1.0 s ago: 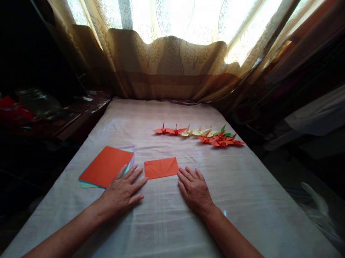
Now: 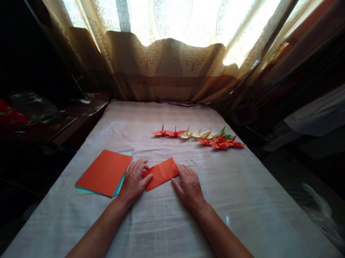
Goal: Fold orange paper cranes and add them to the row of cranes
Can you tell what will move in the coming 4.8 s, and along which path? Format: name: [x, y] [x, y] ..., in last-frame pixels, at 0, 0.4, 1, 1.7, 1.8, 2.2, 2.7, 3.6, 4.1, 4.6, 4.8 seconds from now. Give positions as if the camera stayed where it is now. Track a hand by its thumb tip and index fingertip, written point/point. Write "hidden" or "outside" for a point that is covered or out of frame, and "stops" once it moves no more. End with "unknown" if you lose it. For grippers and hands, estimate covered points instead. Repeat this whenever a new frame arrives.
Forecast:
creased orange paper square: [161, 173] [155, 168] [168, 170] [164, 167] [164, 168] [163, 162] [161, 161] stops
left hand: [150, 173]/[148, 171] [152, 179]/[155, 178] [159, 189]/[163, 178] [164, 190]/[164, 178] [163, 190]/[163, 178] [161, 180]/[162, 169] [158, 186]/[159, 166] [156, 173]/[158, 171] [155, 169]/[162, 162] [170, 187]/[173, 173] [170, 188]/[172, 173]
right hand: [176, 178]/[175, 164] [171, 169]/[167, 160] [184, 168]/[178, 168] [180, 183]/[177, 179] [180, 183]/[177, 177] [170, 179]/[169, 168] [162, 182]/[161, 168] [172, 173]/[169, 172] [178, 169]/[177, 172] [180, 169]/[180, 173] [182, 170]/[182, 173]

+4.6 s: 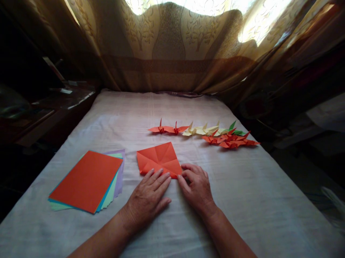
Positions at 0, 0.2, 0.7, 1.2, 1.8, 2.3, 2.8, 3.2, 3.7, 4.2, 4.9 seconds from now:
left hand: [168, 198]/[172, 179] [168, 199]/[171, 179] [168, 198]/[171, 179] [168, 198]/[171, 178] [168, 197]/[171, 178] [167, 197]/[171, 178] [167, 197]/[170, 178] [167, 197]/[170, 177] [166, 199]/[169, 176] [156, 203]/[158, 175] [152, 181]/[146, 161]
right hand: [181, 174]/[180, 179] [183, 175]/[182, 179] [181, 175]/[183, 180] [183, 174]/[182, 175] [181, 174]/[181, 175] [179, 175]/[181, 173] [183, 172]/[180, 172] [175, 173]/[173, 177] stops

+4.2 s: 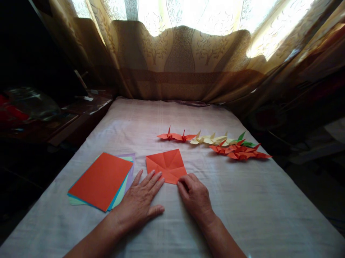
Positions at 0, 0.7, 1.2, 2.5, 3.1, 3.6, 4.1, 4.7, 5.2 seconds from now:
creased orange paper square: [167, 168] [171, 167] [167, 166] [170, 174] [171, 178] [168, 177] [167, 175] stops
left hand: [162, 209]/[166, 181] [160, 186]/[155, 165] [174, 200]/[175, 181] [166, 186]/[164, 172] [163, 186]/[165, 181] [153, 196]/[158, 192] [155, 196]/[157, 194] [155, 198]/[163, 190] [158, 203]/[164, 189]
right hand: [181, 181]/[179, 185] [181, 181]/[179, 185] [181, 181]/[179, 186] [184, 181]/[179, 182] [183, 192]/[176, 189] [180, 179]/[178, 181] [177, 173]/[178, 177] [176, 172]/[179, 175] [175, 172]/[178, 173]

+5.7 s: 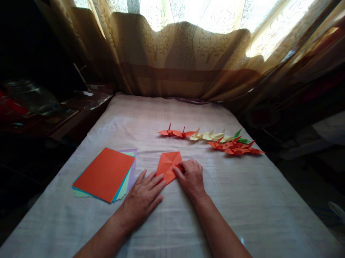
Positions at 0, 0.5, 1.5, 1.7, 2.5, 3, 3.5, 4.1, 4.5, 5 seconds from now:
left hand: [160, 196]/[167, 184] [161, 195]/[168, 183] [161, 195]/[169, 183] [160, 195]/[168, 184] [157, 211]/[165, 189] [147, 220]/[156, 198] [153, 212]/[158, 189] [154, 216]/[161, 191] [149, 210]/[155, 193] [147, 203]/[153, 195]
right hand: [176, 167]/[178, 168] [176, 168]/[177, 167] [170, 176]/[176, 158] [175, 173]/[183, 156] [164, 194]/[164, 170] [164, 194]/[166, 169] [164, 193]/[166, 169] [162, 199]/[158, 179] [162, 195]/[159, 177] [160, 188]/[160, 173]

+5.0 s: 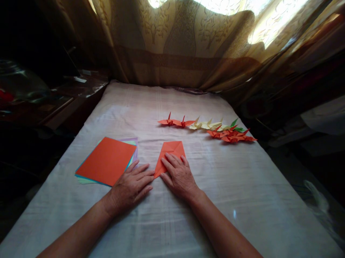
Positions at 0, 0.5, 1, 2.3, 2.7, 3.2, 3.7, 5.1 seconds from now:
left hand: [151, 187]/[155, 180] [152, 188]/[158, 179] [154, 187]/[158, 179] [156, 190]/[158, 180] [152, 189]/[156, 181] [161, 171]/[162, 162] [159, 167]/[162, 158] [159, 165]/[162, 160]
right hand: [161, 174]/[161, 160] [161, 173]/[160, 161] [159, 191]/[154, 172] [162, 180]/[159, 161] [171, 166]/[169, 151] [176, 162]/[177, 151] [190, 157]/[184, 153] [187, 155]/[181, 150]

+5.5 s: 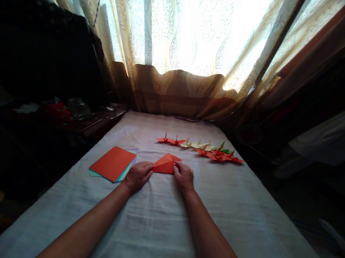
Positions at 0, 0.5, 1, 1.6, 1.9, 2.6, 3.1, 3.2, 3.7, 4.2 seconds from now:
left hand: [151, 171]/[155, 168] [152, 173]/[155, 173] [154, 175]/[156, 166] [155, 176]/[154, 173] [157, 176]/[157, 177] [152, 180]/[155, 177] [154, 180]/[156, 180] [155, 179]/[156, 180] [154, 178]/[157, 178] [157, 183]/[161, 176]
right hand: [176, 167]/[173, 163] [174, 170]/[173, 162] [178, 175]/[174, 173] [176, 179]/[173, 175] [174, 181]/[172, 178] [178, 183]/[175, 182] [185, 180]/[179, 177] [185, 180]/[179, 177] [183, 180]/[179, 176] [180, 180]/[176, 177]

